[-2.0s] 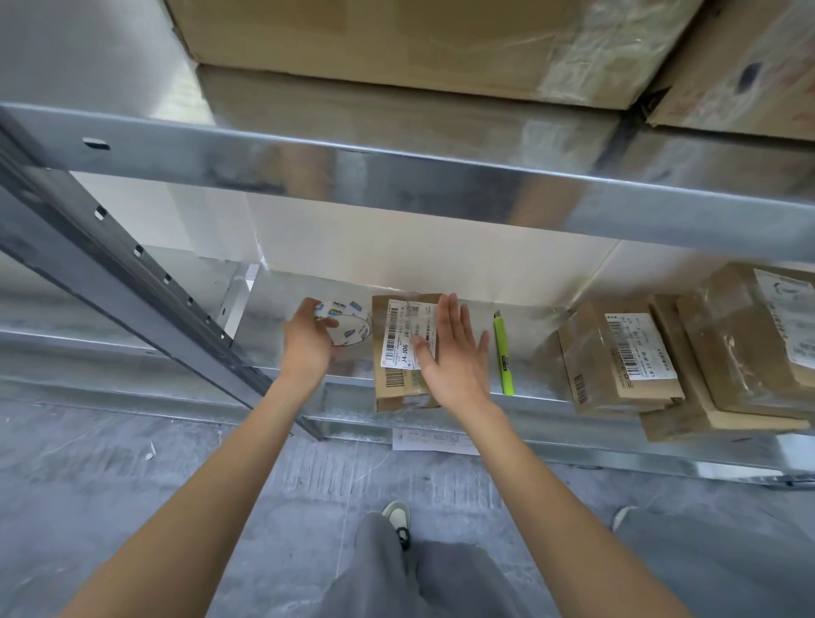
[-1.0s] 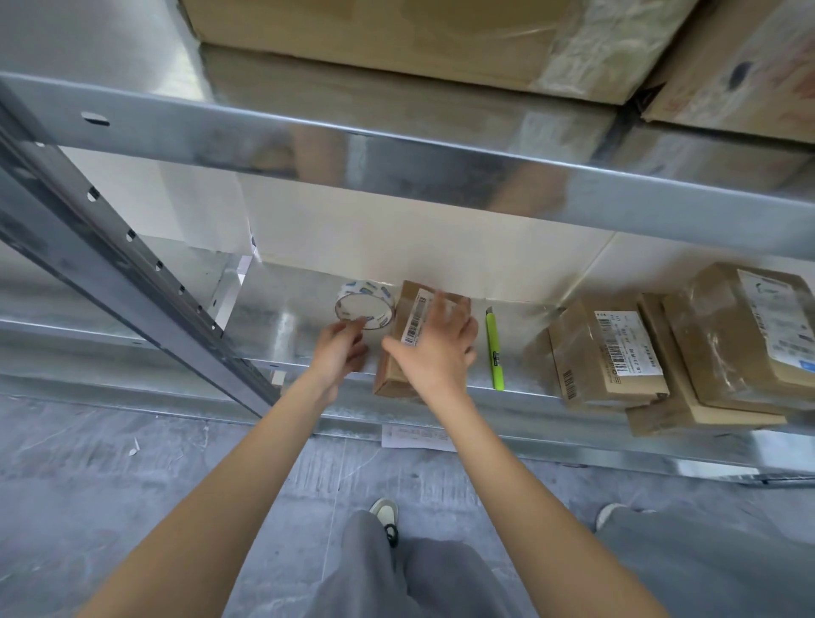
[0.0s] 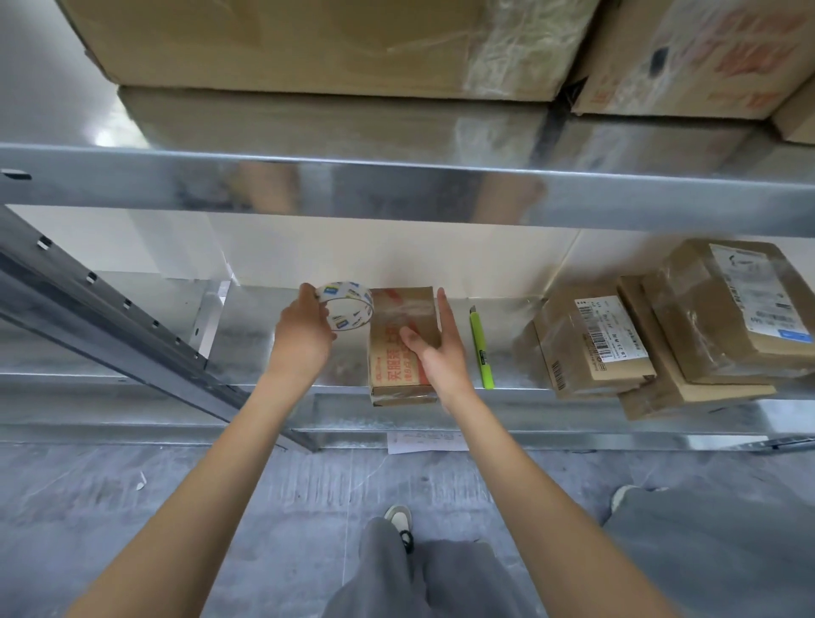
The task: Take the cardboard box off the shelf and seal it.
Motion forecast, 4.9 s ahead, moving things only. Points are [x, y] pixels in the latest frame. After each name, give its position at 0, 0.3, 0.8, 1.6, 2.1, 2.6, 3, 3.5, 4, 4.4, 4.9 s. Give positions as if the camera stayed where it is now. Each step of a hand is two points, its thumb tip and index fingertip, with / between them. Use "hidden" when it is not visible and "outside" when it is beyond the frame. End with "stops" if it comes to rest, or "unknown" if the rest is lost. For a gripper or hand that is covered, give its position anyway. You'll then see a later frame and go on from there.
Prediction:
small cardboard box with red print: [404, 344] [403, 344] [404, 338] [409, 341] [436, 349] [423, 353] [421, 350] [424, 347] [419, 345] stops
roll of clear tape: [344, 307] [341, 318] [339, 318] [334, 321] [450, 288] [476, 306] [418, 293] [421, 295] [388, 291] [365, 297] [361, 301]
left hand: [317, 313]/[319, 304] [319, 332]/[318, 317] [312, 325]/[319, 314] [355, 323]/[372, 327] [429, 311]/[430, 309] [449, 303]/[441, 294] [383, 284]/[392, 276] [386, 291]/[393, 285] [386, 296]/[384, 297] [363, 301]/[365, 302] [361, 303]/[363, 303]
right hand: [402, 330]/[437, 289] [398, 326]/[431, 288] [361, 346]/[383, 291] [375, 350]/[370, 299] [438, 330]/[452, 301] [440, 333]/[451, 316] [439, 334]/[468, 298] [439, 334]/[459, 301] stops

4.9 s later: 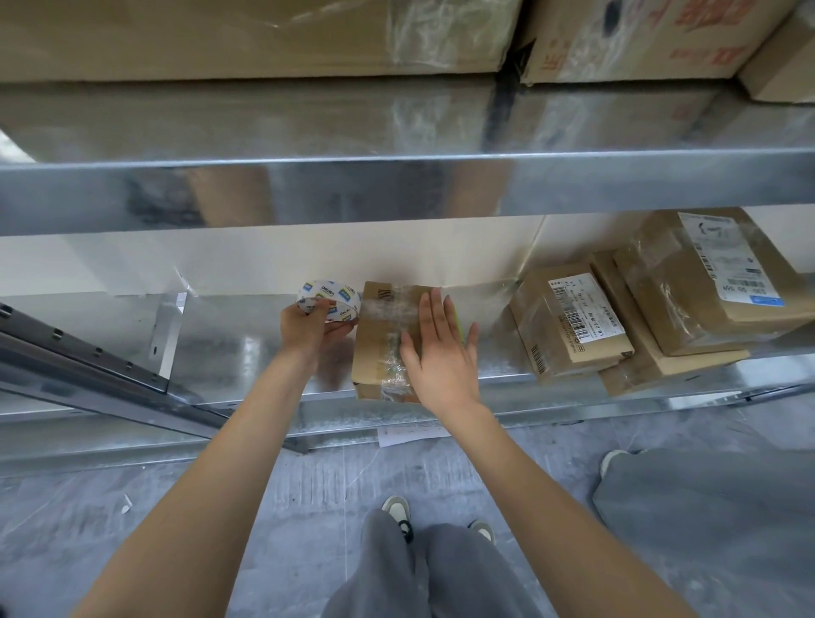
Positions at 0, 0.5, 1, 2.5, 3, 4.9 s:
small cardboard box with red print: [392, 340] [392, 336] [395, 337] [379, 347] [377, 348] [377, 341]
roll of clear tape: [329, 302] [328, 310] [328, 311] [405, 282] [371, 292] [347, 291]
left hand: [329, 304]/[331, 303] [338, 318]/[336, 319] [340, 319]/[340, 319] [431, 268]/[406, 273] [411, 285]/[392, 300] [390, 294]/[377, 298]
right hand: [406, 330]/[429, 293] [360, 332]/[430, 289] [375, 328]/[388, 302] [383, 332]/[398, 295] [385, 333]/[410, 285] [416, 307]/[428, 289]

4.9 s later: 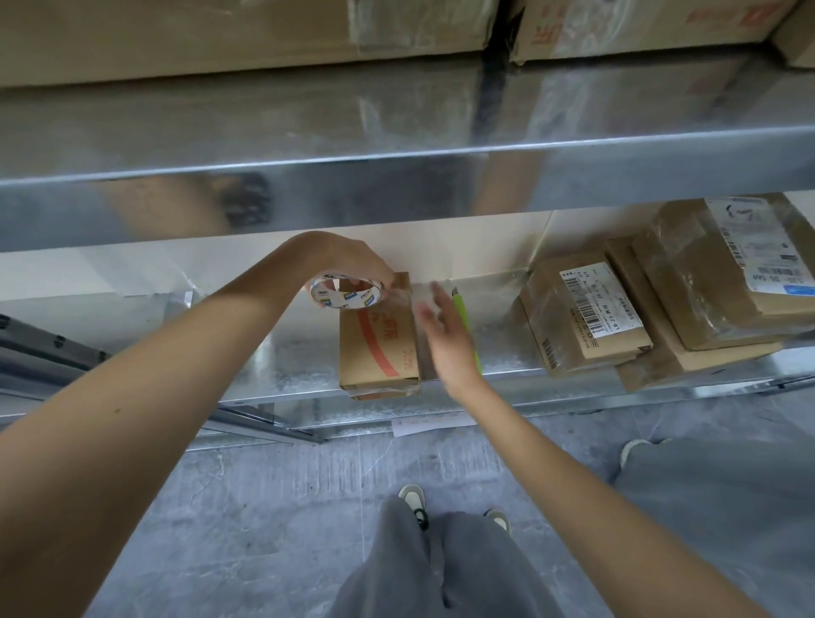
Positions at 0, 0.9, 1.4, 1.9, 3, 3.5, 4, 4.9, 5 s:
roll of clear tape: [346, 289] [354, 290] [354, 290] [353, 290] [352, 292] [347, 291] [336, 302] [384, 338] [384, 326]
green utility knife: [465, 326] [446, 337] [429, 335] [416, 337] stops
left hand: [391, 291]/[378, 296] [385, 290]/[375, 299] [388, 286]/[376, 292] [389, 287]/[378, 293] [381, 286]/[375, 293] [382, 285]/[378, 289] [372, 278]/[370, 288] [388, 331]/[375, 289] [381, 331]/[351, 288]
right hand: [419, 303]/[433, 283] [430, 311]/[420, 314] [424, 314]/[416, 328] [420, 320]/[417, 345] [398, 315]/[419, 283] [373, 333]/[413, 277] [397, 308]/[403, 280] [391, 306]/[389, 307] [389, 310]/[388, 311]

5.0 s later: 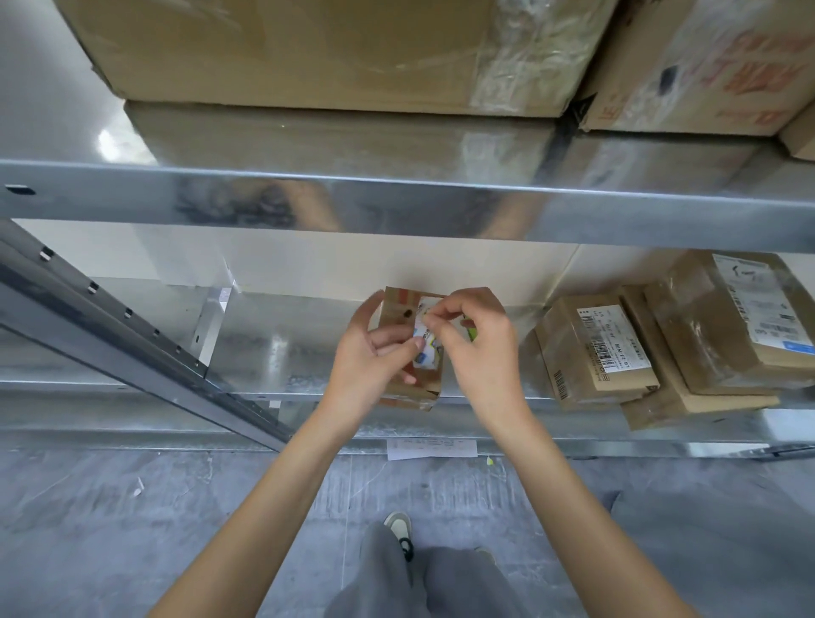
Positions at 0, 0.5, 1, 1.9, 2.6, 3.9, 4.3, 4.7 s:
roll of clear tape: [427, 334] [407, 327] [380, 311] [263, 335] stops
left hand: [420, 339]/[397, 298] [418, 341]/[418, 335] [384, 332]/[385, 317] [365, 317]/[361, 296] [375, 321]/[373, 307] [367, 319]/[381, 329] [366, 318]/[380, 330] [369, 313]/[378, 314]
right hand: [429, 321]/[430, 322] [422, 324]/[429, 327] [389, 308]/[423, 304] [445, 365]/[410, 307] [389, 411]/[390, 320] [376, 325]/[389, 293] [380, 419]/[387, 366] [430, 382]/[461, 328]

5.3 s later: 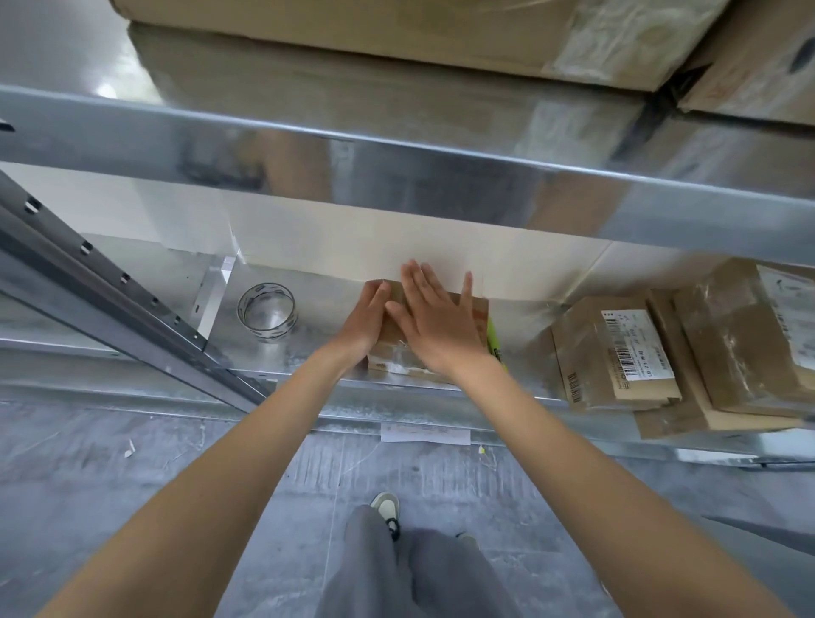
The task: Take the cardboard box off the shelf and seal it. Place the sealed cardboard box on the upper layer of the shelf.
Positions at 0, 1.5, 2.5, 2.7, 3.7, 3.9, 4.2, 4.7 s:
small cardboard box with red print: [427, 334] [425, 334] [415, 335] [429, 356] outside outside hidden outside
left hand: [382, 284]/[394, 288] [373, 291]/[386, 291] [356, 331]/[384, 324] [360, 355]/[377, 341] unknown
right hand: [392, 301]/[408, 261] [381, 301]/[398, 270] [468, 338]/[463, 332] [494, 371]/[477, 360] outside unknown

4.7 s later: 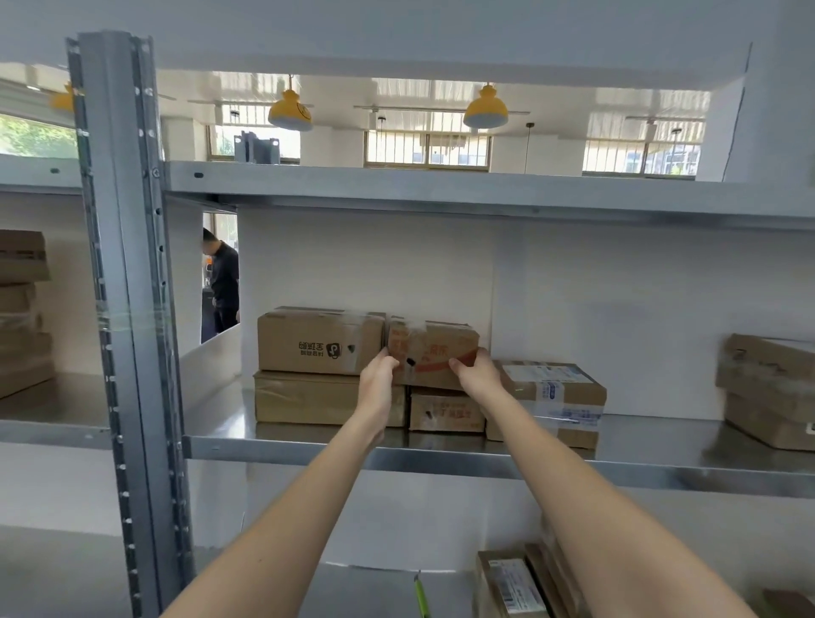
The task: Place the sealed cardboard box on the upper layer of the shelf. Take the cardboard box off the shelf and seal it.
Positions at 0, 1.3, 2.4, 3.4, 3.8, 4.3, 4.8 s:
small cardboard box with white label: [511, 586] [511, 586] [513, 607] [454, 583] [358, 585] [357, 599] [354, 588]
left hand: [397, 362]/[389, 350] [438, 605]/[445, 608] [500, 573]/[491, 556] [412, 548]/[423, 566] [322, 569]/[326, 566] [321, 585]/[321, 584] [311, 571]/[324, 576]
right hand: [451, 357]/[463, 352] outside [523, 616]/outside [493, 564]/[484, 593] [392, 548]/[391, 583] [390, 567]/[394, 592] [389, 569]/[391, 577]

